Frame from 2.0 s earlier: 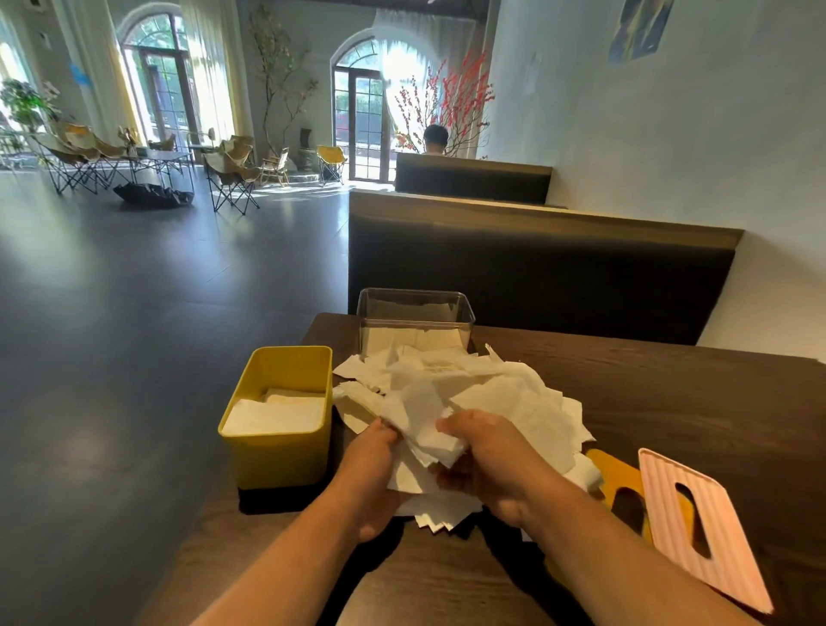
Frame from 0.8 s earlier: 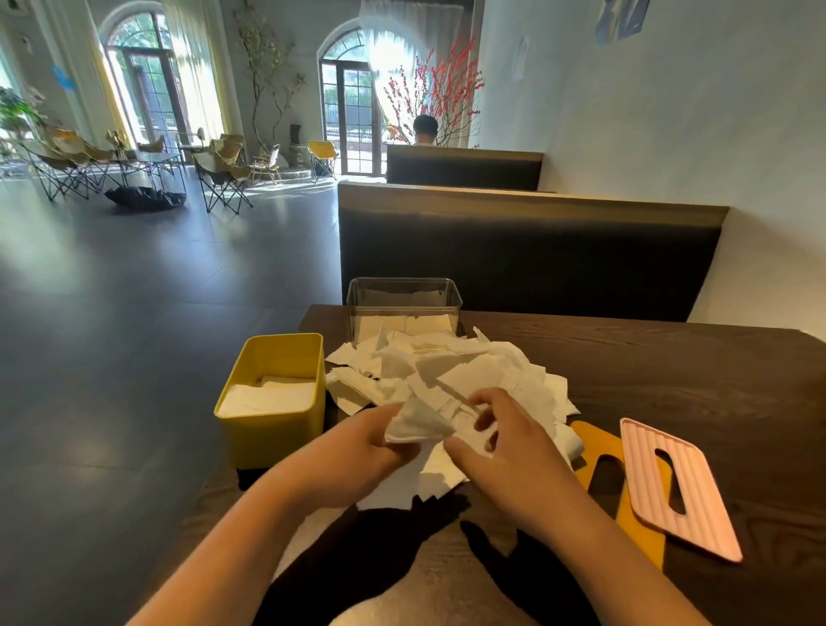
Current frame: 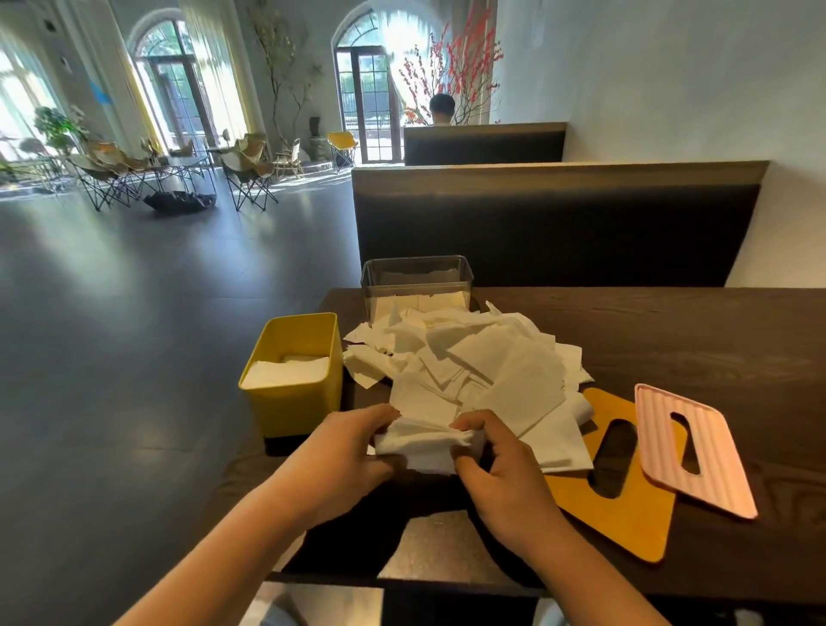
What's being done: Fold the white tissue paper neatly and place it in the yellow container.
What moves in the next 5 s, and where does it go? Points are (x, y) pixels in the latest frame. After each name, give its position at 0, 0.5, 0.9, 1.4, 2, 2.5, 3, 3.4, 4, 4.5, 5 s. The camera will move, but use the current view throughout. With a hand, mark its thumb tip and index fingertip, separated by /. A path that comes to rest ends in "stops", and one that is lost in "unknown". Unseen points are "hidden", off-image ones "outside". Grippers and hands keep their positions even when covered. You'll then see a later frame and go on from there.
stack of folded white tissues: (429, 444) (432, 447) (433, 442) (431, 454) (436, 449) (446, 433) (457, 399) (468, 408) (460, 414) (453, 419) (460, 420)
small bunch of white tissues: (558, 443) (558, 443) (558, 443) (558, 443) (558, 443) (558, 443) (558, 443) (551, 438) (550, 363) (454, 399) (459, 408)
left hand: (401, 462)/(413, 427) (411, 454)/(413, 400) (431, 469)/(416, 394) (428, 473)/(425, 422) (436, 465)/(427, 418) (476, 439)/(483, 404) (473, 398)/(482, 390) (483, 410)/(492, 402) (468, 394)/(501, 410) (430, 358)/(480, 372) (464, 392)/(480, 382)
right hand: (457, 451)/(450, 430) (462, 447)/(444, 413) (443, 465)/(439, 401) (449, 468)/(440, 401) (460, 444)/(447, 399) (462, 410)/(446, 339) (569, 430)/(591, 405) (552, 426)/(562, 381) (567, 354)/(564, 343) (470, 384)/(466, 376) (480, 380)/(478, 365)

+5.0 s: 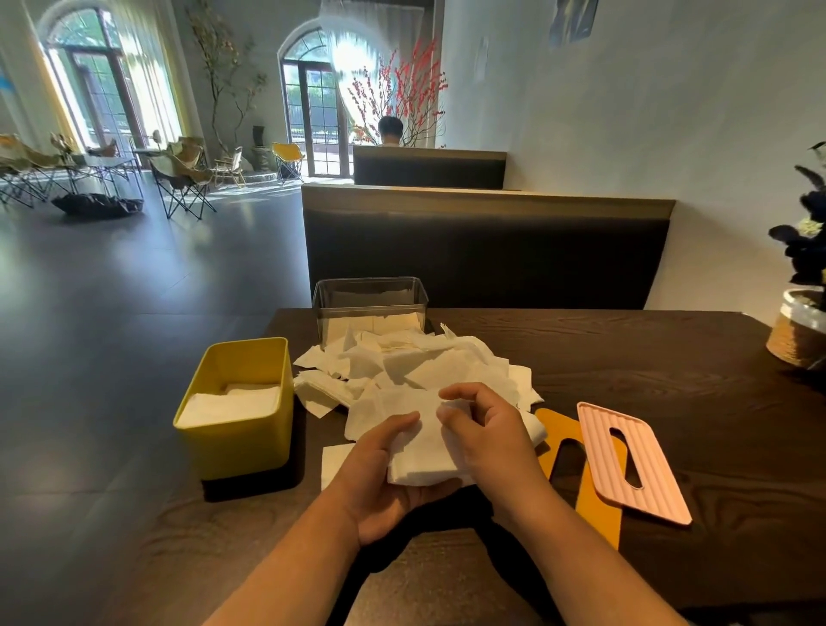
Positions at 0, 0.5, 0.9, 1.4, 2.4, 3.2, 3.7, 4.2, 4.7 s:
stack of folded white tissues: (422, 449) (422, 449) (415, 438) (410, 440) (407, 459) (421, 454) stops
single white tissue: hidden hidden (477, 448) (477, 448) (451, 437) (420, 450) hidden hidden hidden
thick bunch of white tissues: hidden hidden hidden hidden hidden hidden (516, 431) (527, 416) (577, 402)
left hand: (426, 421)/(440, 409) (429, 409)/(451, 416) (415, 410)/(445, 417) (415, 405)/(436, 418) (419, 405)/(448, 419) (428, 419)/(455, 435) (435, 426)/(458, 438) stops
right hand: (441, 407)/(439, 393) (428, 409)/(432, 384) (468, 398)/(465, 376) (491, 454)/(502, 411) (456, 408)/(448, 387) (491, 425)/(507, 393) (484, 449)/(508, 391) (501, 427)/(519, 392) (581, 381)/(560, 395)

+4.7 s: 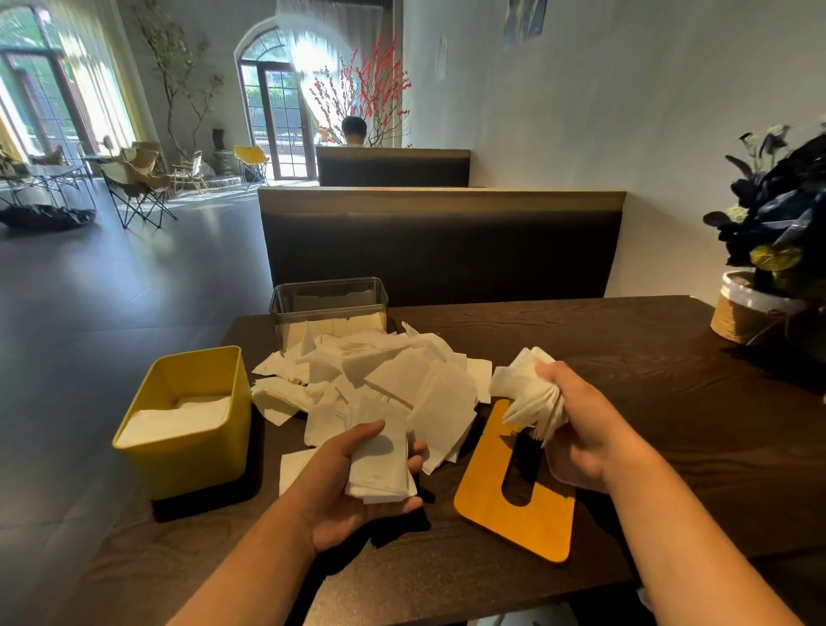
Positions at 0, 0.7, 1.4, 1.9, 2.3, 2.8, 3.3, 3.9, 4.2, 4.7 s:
stack of folded white tissues: (378, 456) (366, 444) (361, 439) (365, 441) (380, 454) (386, 467) (357, 445) (350, 470) (347, 479) (347, 480)
thick bunch of white tissues: (530, 391) (478, 418) (460, 440) (446, 448) (383, 451) (386, 467) hidden hidden hidden hidden
left hand: (388, 425)/(415, 435) (367, 409)/(406, 426) (363, 402)/(397, 417) (367, 409)/(401, 419) (365, 401)/(406, 415) (397, 470)/(414, 436) (345, 484)/(347, 417) (336, 505)/(317, 423) (346, 506)/(328, 429) (346, 500)/(324, 422)
right hand: (532, 371)/(514, 385) (485, 388)/(437, 396) (477, 378)/(419, 396) (438, 412)/(418, 405) (398, 424)/(392, 406) (395, 441)/(404, 392) (372, 461)/(372, 415) (365, 484)/(361, 428) (350, 501)/(345, 435) (352, 504)/(351, 442)

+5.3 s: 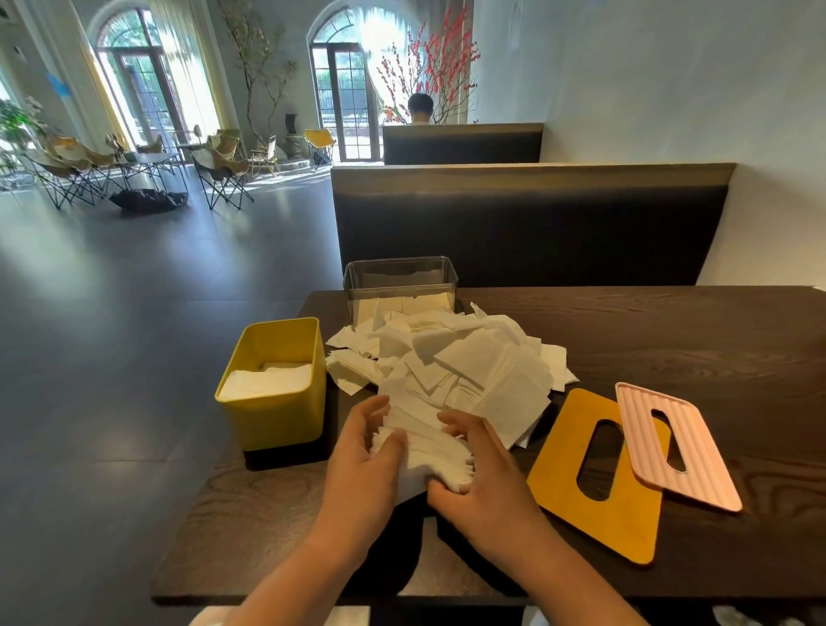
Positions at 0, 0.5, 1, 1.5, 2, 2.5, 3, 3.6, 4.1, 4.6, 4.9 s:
stack of folded white tissues: (423, 452) (424, 447) (430, 454) (431, 458) (437, 455) (423, 456) (425, 461) (429, 453) (433, 435) (429, 457) (428, 455)
left hand: (401, 430)/(394, 392) (437, 474)/(411, 390) (425, 481)/(424, 407) (432, 471)/(429, 410) (436, 468)/(443, 434) (428, 474)/(421, 406) (436, 487)/(442, 416) (419, 472)/(415, 407) (437, 478)/(411, 391) (419, 484)/(418, 433) (414, 473)/(407, 407)
right hand: (428, 477)/(435, 420) (433, 464)/(436, 441) (446, 454)/(454, 438) (460, 441)/(458, 443) (463, 450)/(470, 417) (449, 463)/(438, 420) (450, 460)/(435, 412) (449, 462)/(442, 428) (427, 443)/(433, 391) (437, 469)/(444, 404) (458, 463)/(438, 406)

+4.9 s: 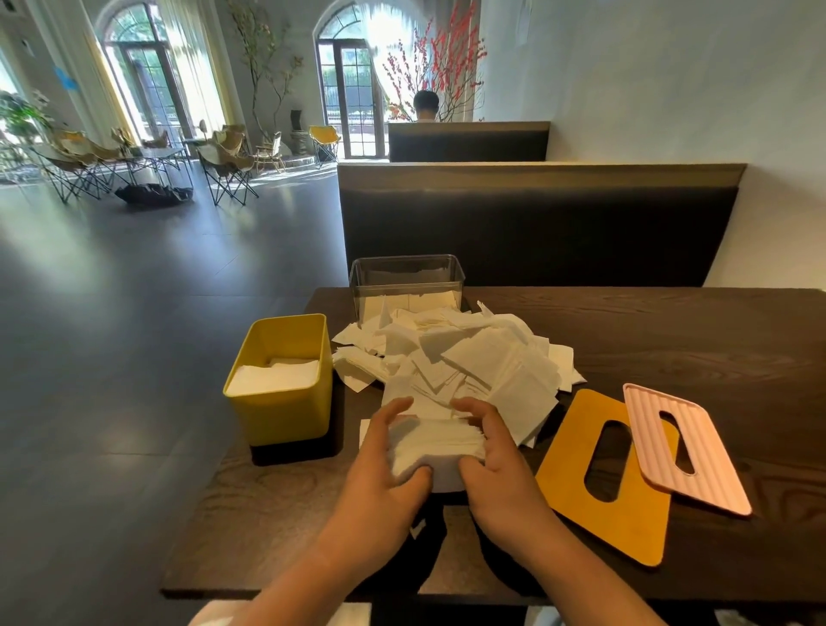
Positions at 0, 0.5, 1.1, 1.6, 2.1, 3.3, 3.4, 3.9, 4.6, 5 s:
stack of folded white tissues: (435, 452) (439, 452) (439, 452) (442, 448) (444, 448) (283, 321) (285, 325) (293, 344) (291, 345) (301, 348)
left hand: (421, 470)/(415, 403) (444, 476)/(422, 416) (422, 470)/(414, 415) (416, 462)/(413, 384) (416, 461)/(416, 384) (268, 317)/(273, 308) (274, 319)/(279, 313) (281, 325)/(287, 321) (287, 336)/(293, 324) (288, 351)/(299, 354)
right hand: (465, 460)/(446, 403) (464, 456)/(451, 406) (464, 461)/(457, 431) (455, 461)/(465, 410) (471, 456)/(463, 412) (302, 311)/(295, 305) (303, 314)/(295, 307) (303, 330)/(291, 322) (300, 335)/(291, 324) (311, 344)/(326, 350)

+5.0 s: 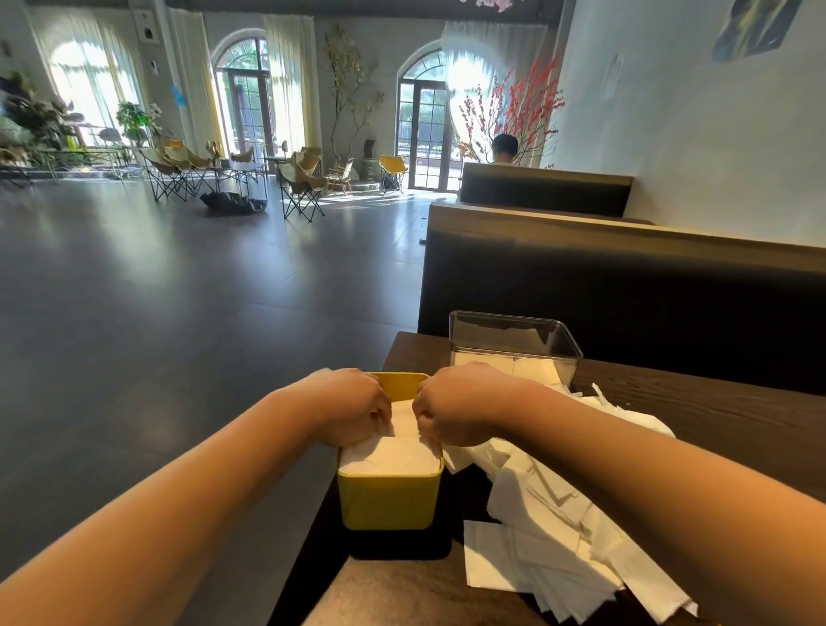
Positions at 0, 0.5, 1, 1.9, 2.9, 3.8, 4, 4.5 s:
single white tissue: hidden hidden hidden hidden (476, 426) (522, 394) (582, 432) (643, 529)
left hand: (385, 418)/(392, 421) (394, 414)/(398, 400) (389, 416)/(391, 412) (386, 401)/(394, 375) (507, 482)/(485, 443) (537, 417)/(531, 388) (560, 444)/(584, 431) (621, 531)/(650, 466)
right hand: (414, 418)/(425, 423) (415, 417)/(422, 422) (415, 420)/(422, 428) (427, 383)/(422, 385) (596, 473)/(574, 474) (599, 472)/(597, 465) (638, 472)/(621, 438) (631, 506)/(576, 457)

